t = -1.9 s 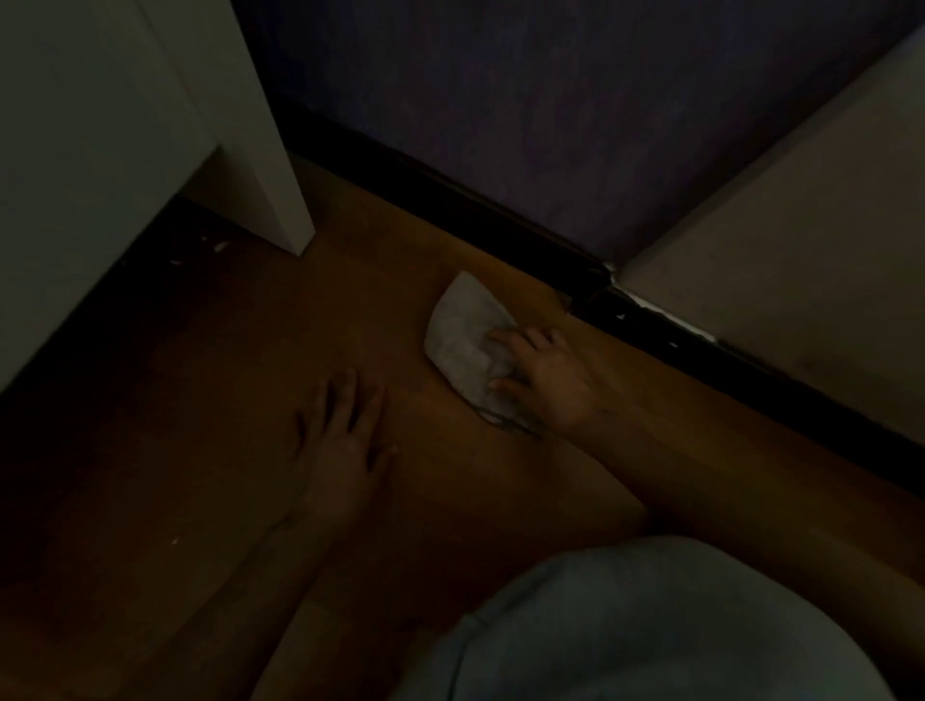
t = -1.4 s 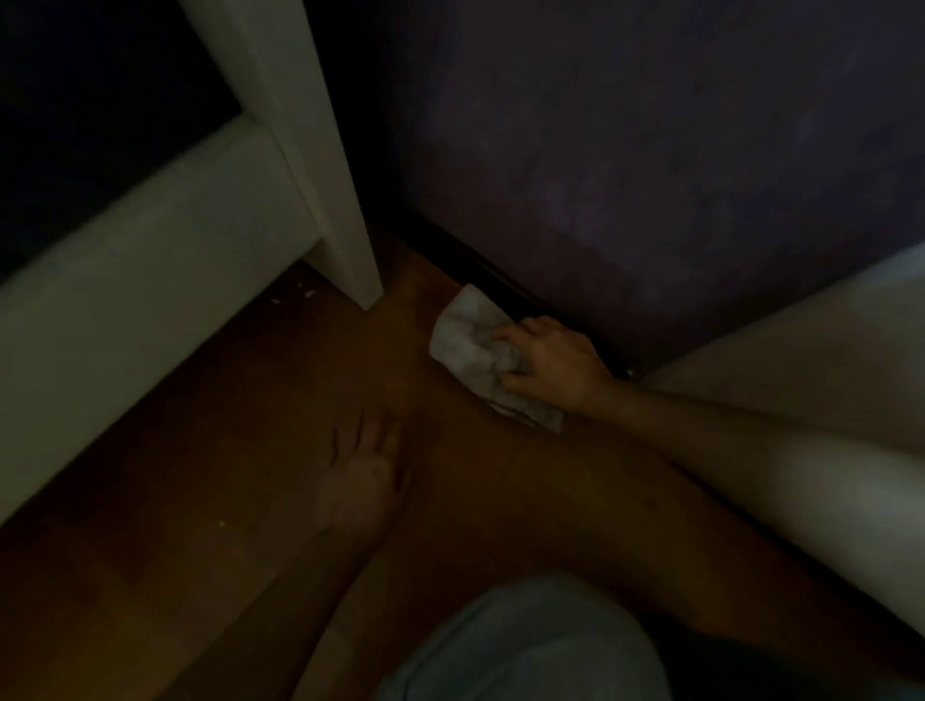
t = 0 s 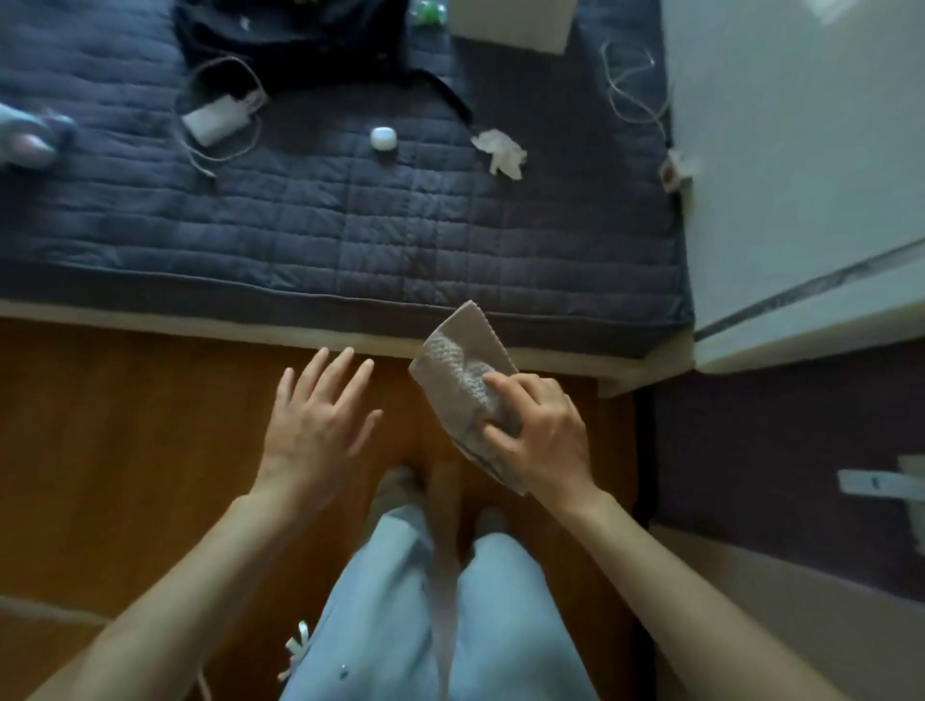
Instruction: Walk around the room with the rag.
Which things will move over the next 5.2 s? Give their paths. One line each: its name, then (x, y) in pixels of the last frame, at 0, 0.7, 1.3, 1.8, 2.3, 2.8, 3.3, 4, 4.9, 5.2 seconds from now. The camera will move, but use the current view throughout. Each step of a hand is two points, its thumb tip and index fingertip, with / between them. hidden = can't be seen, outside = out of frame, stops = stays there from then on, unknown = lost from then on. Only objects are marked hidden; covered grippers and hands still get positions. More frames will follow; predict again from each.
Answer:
gray rag: (470, 393) (74, 440) outside outside outside outside outside outside outside outside
left hand: (377, 408)/(363, 367) outside outside outside outside outside outside outside outside outside
right hand: (484, 423)/(492, 377) (99, 458)/(79, 397) outside outside outside outside outside outside outside outside

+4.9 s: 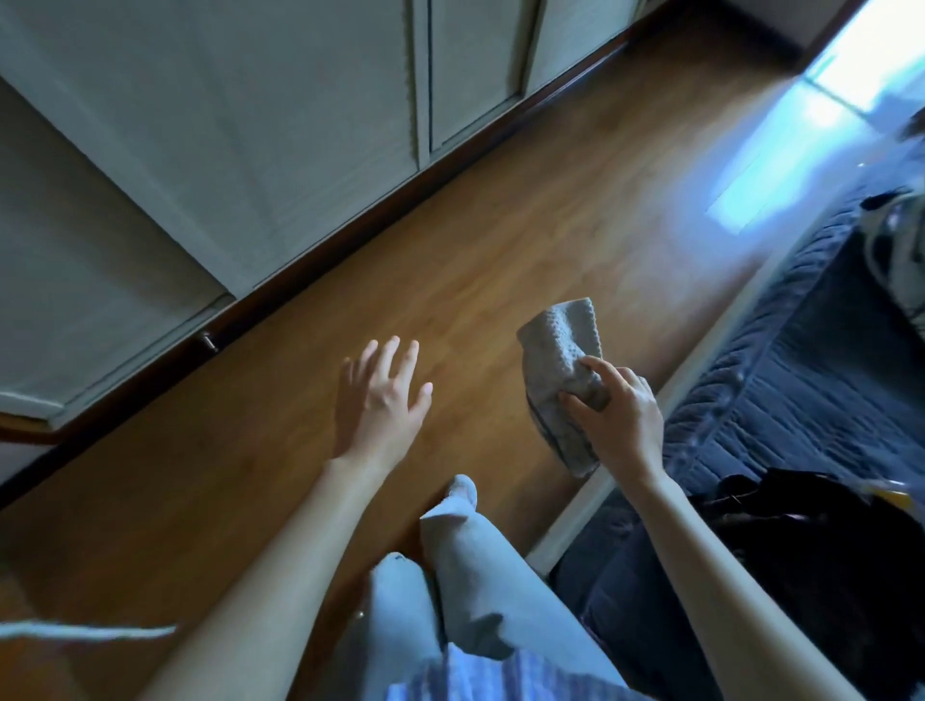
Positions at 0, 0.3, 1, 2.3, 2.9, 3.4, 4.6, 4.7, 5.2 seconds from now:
gray rag: (562, 382) (556, 301) (555, 145) outside outside outside outside outside outside
left hand: (424, 387)/(410, 348) (427, 287)/(416, 253) (440, 113)/(441, 88) outside outside outside outside outside outside
right hand: (564, 399)/(578, 365) (557, 313)/(573, 282) (552, 155)/(580, 134) outside outside outside outside outside outside

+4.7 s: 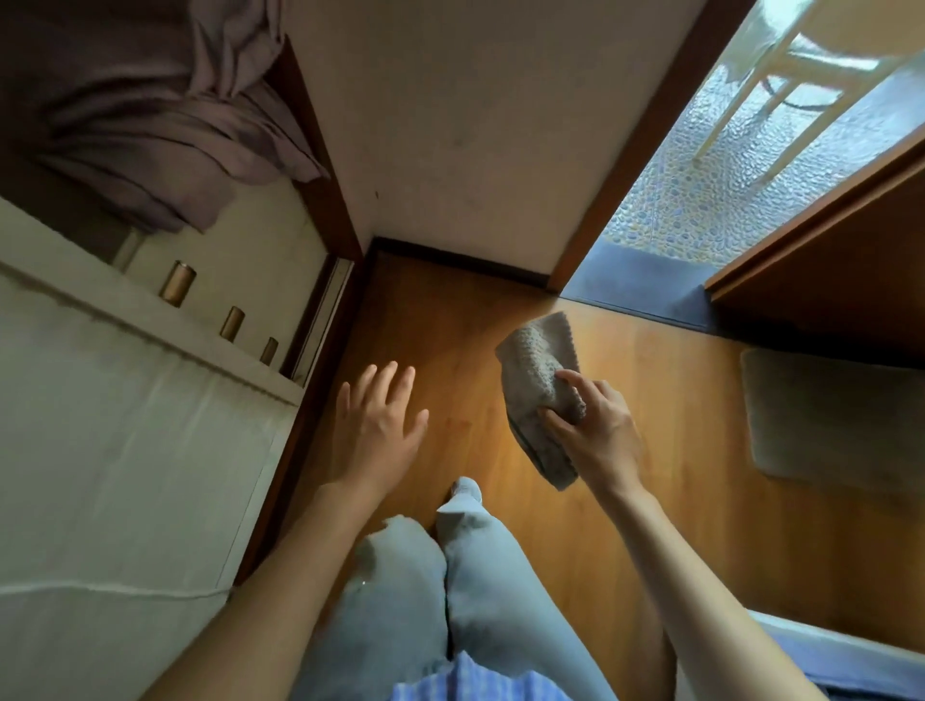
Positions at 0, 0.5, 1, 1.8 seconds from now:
gray rag: (541, 395) (505, 283) (445, 245) (409, 265)
left hand: (423, 409)/(408, 367) (403, 307)/(385, 280) (395, 263)/(383, 244) (394, 288)/(383, 278)
right hand: (542, 409)/(558, 372) (506, 294)/(514, 265) (447, 253)/(451, 236) (412, 268)/(413, 256)

